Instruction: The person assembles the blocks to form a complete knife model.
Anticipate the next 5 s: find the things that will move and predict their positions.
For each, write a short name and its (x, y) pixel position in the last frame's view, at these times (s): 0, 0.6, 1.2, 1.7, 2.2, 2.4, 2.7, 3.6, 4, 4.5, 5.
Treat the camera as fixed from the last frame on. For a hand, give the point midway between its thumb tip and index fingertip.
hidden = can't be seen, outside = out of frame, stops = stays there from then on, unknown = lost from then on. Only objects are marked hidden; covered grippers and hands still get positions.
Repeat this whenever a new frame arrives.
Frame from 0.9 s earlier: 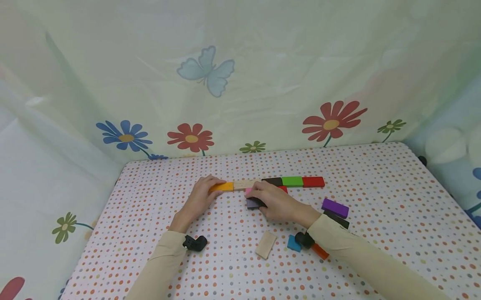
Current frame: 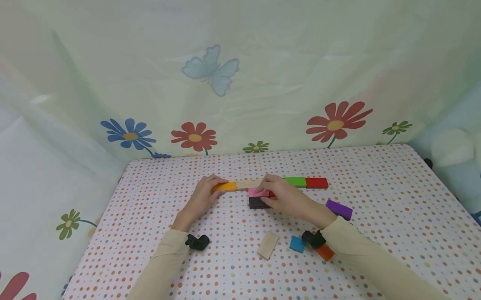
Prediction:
bright orange rectangular block: (324, 250) (324, 250) (319, 245) (318, 238) (287, 212) (268, 208) (259, 211) stops
left hand: (237, 186) (238, 187) (238, 187) (238, 187) (238, 187) (238, 187) (238, 187) (238, 187) (238, 187) (265, 199) (274, 206)
right hand: (270, 198) (305, 224) (318, 247) (320, 242) (290, 215) (274, 211) (265, 214) (265, 216) (265, 217) (293, 222) (307, 241)

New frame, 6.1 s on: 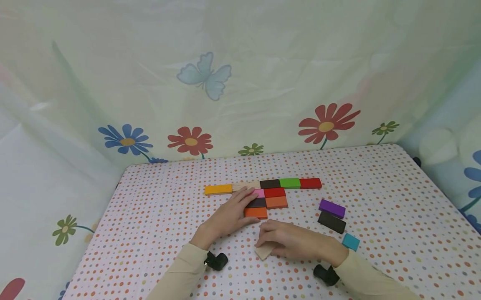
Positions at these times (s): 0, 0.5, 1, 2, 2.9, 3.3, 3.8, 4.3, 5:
plain wooden rectangular block: (264, 248) (277, 223) (279, 206) (277, 213) stops
purple rectangular block: (332, 208) (332, 208) (332, 208) (332, 208) (332, 207) (332, 207) (333, 208) (322, 199) (296, 191)
right hand: (274, 251) (285, 226) (287, 208) (286, 215) (314, 197) (335, 208) (340, 208) (329, 200) (304, 192)

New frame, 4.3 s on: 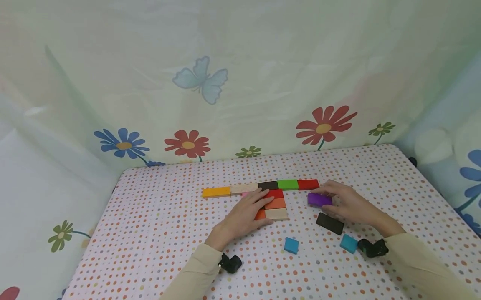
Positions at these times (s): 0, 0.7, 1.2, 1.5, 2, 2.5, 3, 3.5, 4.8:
purple rectangular block: (319, 200) (294, 192) stops
black rectangular block: (330, 223) (330, 223) (330, 223) (330, 223) (330, 223) (330, 222) (330, 222) (326, 218) (296, 202)
right hand: (327, 201) (302, 193) (302, 194) (302, 195) (303, 193) (326, 224) (333, 223) (331, 219) (303, 203)

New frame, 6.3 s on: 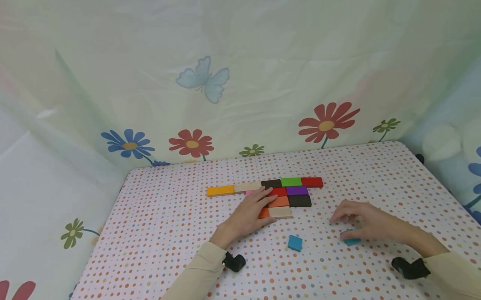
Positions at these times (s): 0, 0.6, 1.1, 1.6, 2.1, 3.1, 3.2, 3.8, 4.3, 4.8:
small blue square block: (352, 241) (350, 236) (330, 211) (317, 189) stops
small blue square block: (295, 242) (295, 242) (295, 242) (295, 242) (295, 242) (295, 242) (295, 242) (298, 236) (298, 211) (297, 211)
right hand: (344, 230) (353, 239) (337, 213) (325, 191) (321, 191) (307, 218) (301, 231) (304, 239) (306, 213) (305, 213)

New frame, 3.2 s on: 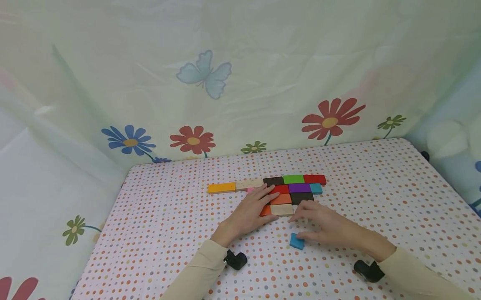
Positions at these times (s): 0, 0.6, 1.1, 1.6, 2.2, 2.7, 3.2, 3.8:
small blue square block: (297, 241) (300, 235) (301, 209) stops
right hand: (304, 230) (306, 237) (309, 211) (308, 211) (318, 196) (323, 195) (319, 197) (319, 196)

